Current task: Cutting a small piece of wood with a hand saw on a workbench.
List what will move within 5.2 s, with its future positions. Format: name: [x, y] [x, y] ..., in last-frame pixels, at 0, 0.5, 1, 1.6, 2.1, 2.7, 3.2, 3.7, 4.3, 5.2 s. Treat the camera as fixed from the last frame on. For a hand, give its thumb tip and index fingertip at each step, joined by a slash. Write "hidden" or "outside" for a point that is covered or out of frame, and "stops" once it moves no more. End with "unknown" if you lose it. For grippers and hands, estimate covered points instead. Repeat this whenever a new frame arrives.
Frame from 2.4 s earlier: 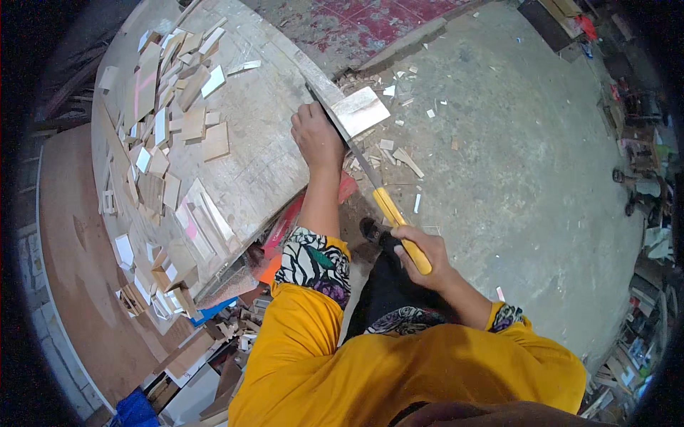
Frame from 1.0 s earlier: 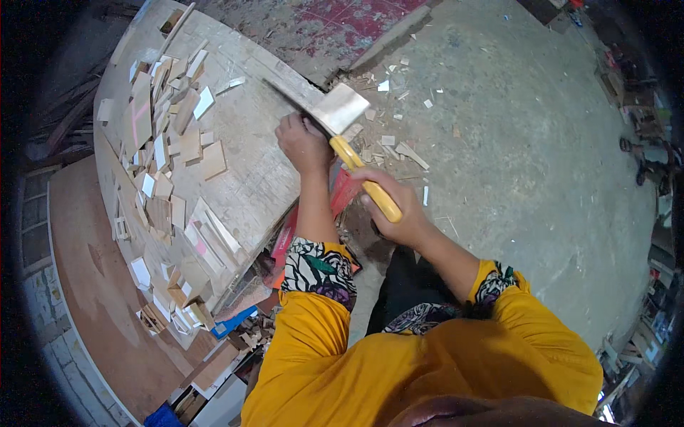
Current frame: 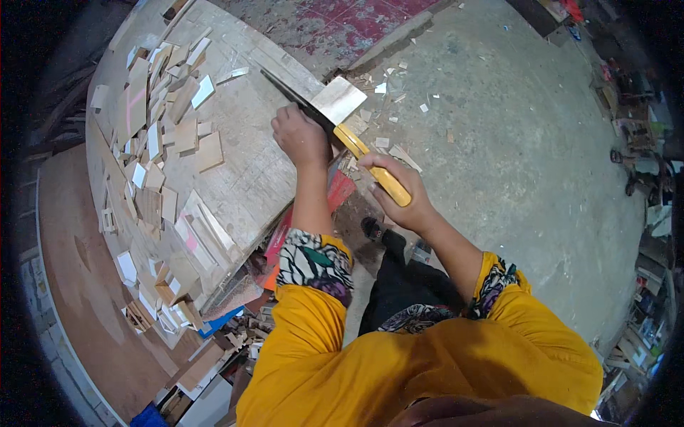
hand saw with yellow handle: [332, 128] [326, 144] [320, 158] [321, 162] [317, 150] [324, 167] [337, 179] [325, 163] [323, 188] [335, 194]
small pale wooden board: [329, 107] [331, 115] [319, 123] [314, 125] [319, 126] [321, 129] [321, 129] [320, 123] [315, 145] [306, 141]
left hand: [303, 115]/[300, 108] [304, 121]/[300, 115] [290, 135]/[283, 128] [285, 137]/[280, 127] [289, 132]/[285, 124] [290, 135]/[285, 127] [289, 134]/[284, 126] [286, 135]/[284, 128] [295, 157]/[284, 148] [281, 155]/[273, 147]
right hand: [375, 193]/[366, 172] [370, 209]/[356, 190] [363, 231]/[350, 213] [367, 228]/[355, 210] [365, 214]/[352, 194] [371, 233]/[359, 216] [379, 238]/[368, 221] [369, 230]/[356, 212] [373, 251]/[359, 234] [384, 250]/[373, 240]

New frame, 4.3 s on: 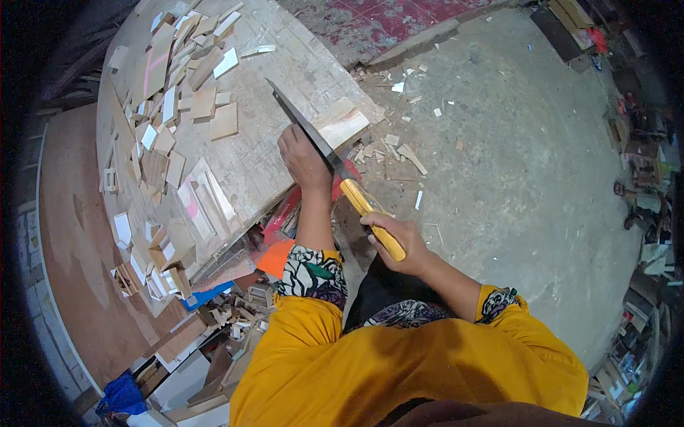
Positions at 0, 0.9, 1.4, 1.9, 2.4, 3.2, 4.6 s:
hand saw with yellow handle: [337, 168] [346, 176] [342, 173] [341, 171] [338, 160] [340, 155] [352, 167]
left hand: [311, 136]/[302, 126] [298, 132]/[291, 123] [306, 134]/[299, 123] [305, 131]/[299, 121] [308, 131]/[302, 121] [308, 129]/[303, 118] [300, 126]/[294, 116]
right hand: [375, 237]/[365, 218] [386, 238]/[377, 226] [383, 238]/[370, 214] [377, 240]/[366, 220] [375, 224]/[366, 205] [379, 217]/[369, 197] [402, 226]/[392, 206]

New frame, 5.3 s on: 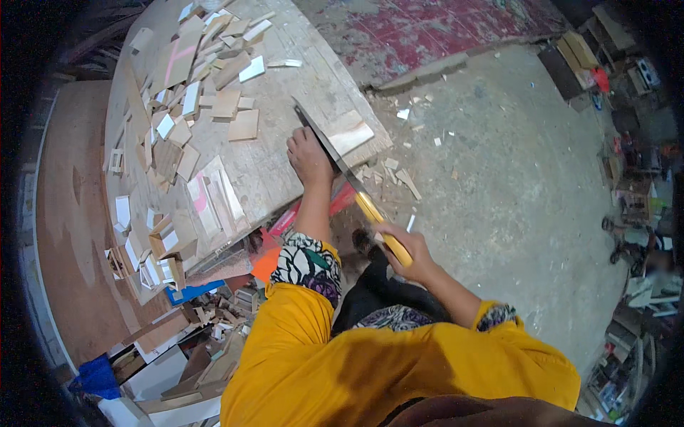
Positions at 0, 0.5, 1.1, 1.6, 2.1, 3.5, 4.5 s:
hand saw with yellow handle: [351, 180] [350, 167] [332, 159] [340, 162] [320, 161] [336, 173] [405, 155]
small pale wooden board: [341, 137] [355, 147] [342, 140] [345, 144] [326, 142] [324, 138] [390, 113]
left hand: [316, 139]/[313, 132] [327, 142]/[323, 134] [319, 144]/[313, 137] [317, 142]/[309, 133] [300, 148]/[295, 139] [304, 153]/[295, 139] [370, 114]/[365, 105]
right hand: [382, 243]/[374, 222] [374, 224]/[370, 203] [363, 224]/[353, 203] [365, 221]/[360, 199] [349, 218]/[346, 193] [377, 230]/[367, 206] [425, 213]/[424, 192]

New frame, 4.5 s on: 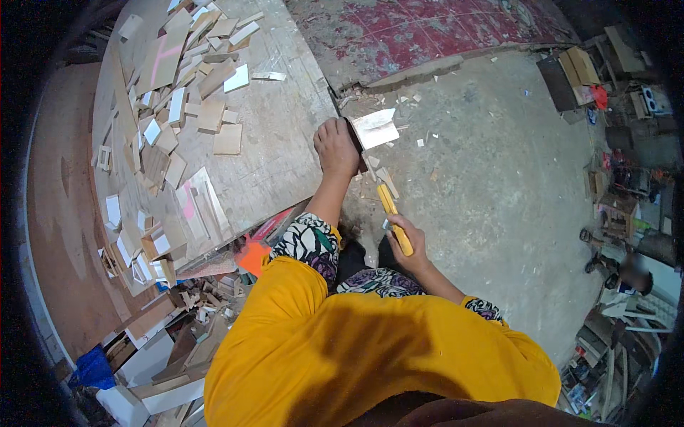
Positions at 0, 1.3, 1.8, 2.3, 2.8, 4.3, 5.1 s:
hand saw with yellow handle: [375, 179] [370, 156] [366, 151] [362, 149] [382, 185] [378, 188] [367, 169]
right hand: [390, 233]/[390, 216] [395, 211]/[389, 181] [381, 203]/[380, 173] [378, 198]/[377, 168] [410, 250]/[409, 215] [395, 251]/[397, 223] [387, 221]/[384, 190]

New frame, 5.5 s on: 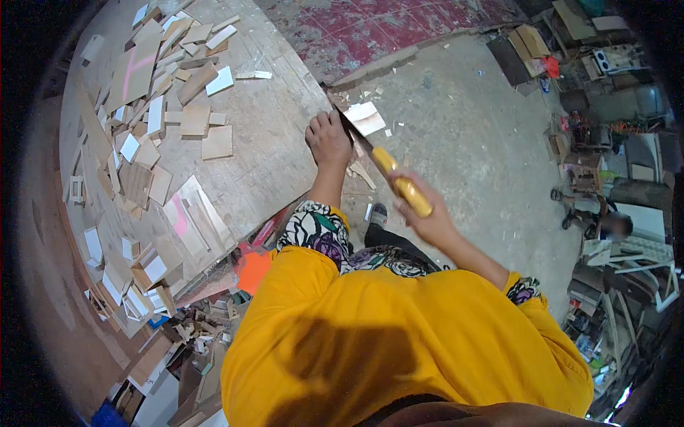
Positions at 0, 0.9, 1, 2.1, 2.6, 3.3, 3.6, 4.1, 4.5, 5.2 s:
hand saw with yellow handle: [373, 153] [367, 171] [365, 174] [304, 182] [300, 183] [307, 171] [305, 175] [298, 199] [303, 197] [291, 186]
small pale wooden board: [357, 122] [352, 120] [350, 122] [270, 141] [268, 140] [266, 142] [266, 144] [277, 154] stops
left hand: [337, 125]/[334, 117] [329, 125]/[326, 116] [326, 130]/[322, 119] [261, 169]/[246, 153] [261, 170]/[245, 152] [264, 167]/[243, 142] [262, 172]/[243, 144] [261, 175]/[254, 167] [264, 178]/[256, 169] [259, 172]/[251, 163]
right hand: [398, 205]/[393, 177] [392, 231]/[389, 210] [391, 234]/[387, 215] [349, 223]/[345, 197] [344, 223]/[341, 198] [347, 204]/[344, 178] [346, 212]/[342, 184] [344, 248]/[331, 226] [350, 244]/[338, 222] [333, 226]/[328, 202]

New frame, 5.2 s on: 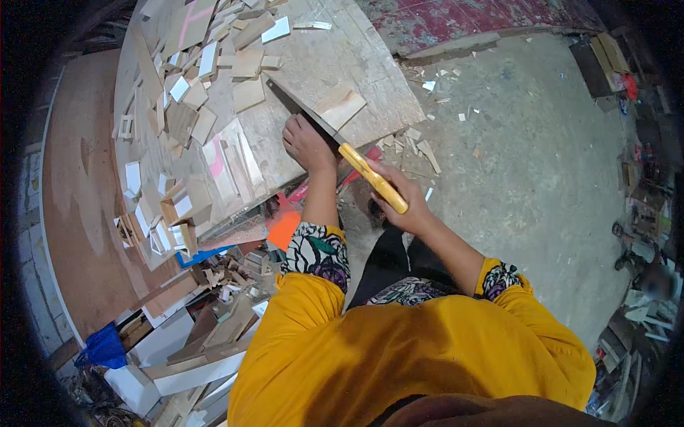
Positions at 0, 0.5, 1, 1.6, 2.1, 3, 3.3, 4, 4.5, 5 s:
hand saw with yellow handle: [337, 140] [363, 162] [378, 187] [355, 148] [360, 159] [369, 166] [359, 124] [423, 134] [343, 74] [267, 41]
small pale wooden board: [331, 114] [324, 103] [346, 122] [349, 119] [348, 116] [352, 118] [341, 123] [335, 128] [340, 131] [329, 136]
left hand: [310, 125]/[303, 115] [303, 115]/[297, 106] [321, 120]/[315, 113] [317, 117]/[315, 111] [320, 118]/[317, 111] [323, 115]/[320, 108] [329, 114]/[327, 108] [327, 127]/[318, 111] [350, 156]/[350, 138] [343, 158]/[332, 120]
right hand: [378, 194]/[375, 164] [401, 229]/[401, 197] [410, 254]/[415, 227] [391, 214]/[390, 186] [396, 224]/[394, 197] [405, 230]/[407, 202] [391, 186]/[392, 157] [461, 207]/[468, 170] [394, 124]/[376, 95] [322, 70]/[294, 64]

